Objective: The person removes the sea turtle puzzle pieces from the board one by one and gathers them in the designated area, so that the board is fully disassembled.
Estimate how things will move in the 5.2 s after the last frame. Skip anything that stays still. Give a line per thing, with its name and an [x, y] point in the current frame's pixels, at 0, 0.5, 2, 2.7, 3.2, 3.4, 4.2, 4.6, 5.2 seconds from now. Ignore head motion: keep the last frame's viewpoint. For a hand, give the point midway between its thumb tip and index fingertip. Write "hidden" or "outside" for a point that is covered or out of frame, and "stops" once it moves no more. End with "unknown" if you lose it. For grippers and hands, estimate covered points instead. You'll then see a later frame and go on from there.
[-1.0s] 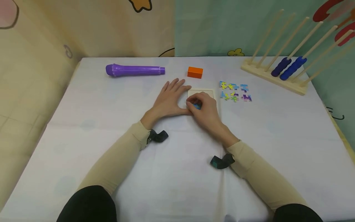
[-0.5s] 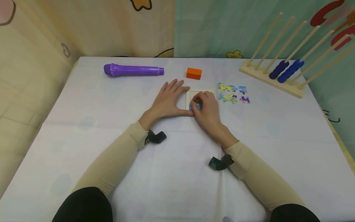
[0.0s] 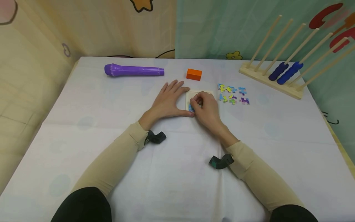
blue corner puzzle piece: [191, 108] [193, 109] [223, 111] stops
right hand: [191, 100] [191, 101] [224, 104] [224, 104] [224, 104] [225, 104] [194, 102] [192, 106] [191, 106]

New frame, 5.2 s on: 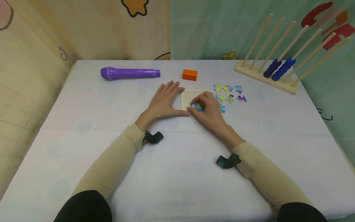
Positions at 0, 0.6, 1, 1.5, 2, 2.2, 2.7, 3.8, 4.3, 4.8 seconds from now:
blue and green edge puzzle piece: [197, 107] [198, 108] [199, 109] [199, 108] [215, 102] [228, 102] [231, 108] hidden hidden [234, 109]
right hand: [189, 106] [190, 106] [191, 108] [190, 107] [210, 101] [222, 99] [229, 100] [225, 102] [205, 101] [201, 105]

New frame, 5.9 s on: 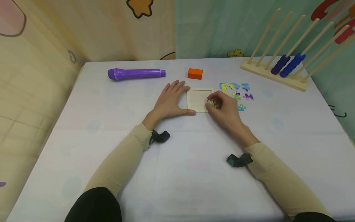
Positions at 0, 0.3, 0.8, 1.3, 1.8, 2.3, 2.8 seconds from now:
pink and blue corner puzzle piece: [211, 103] [213, 104] [248, 99] [252, 106] stops
right hand: [208, 101] [212, 99] [246, 94] [253, 100] [254, 101] [251, 98] [248, 96]

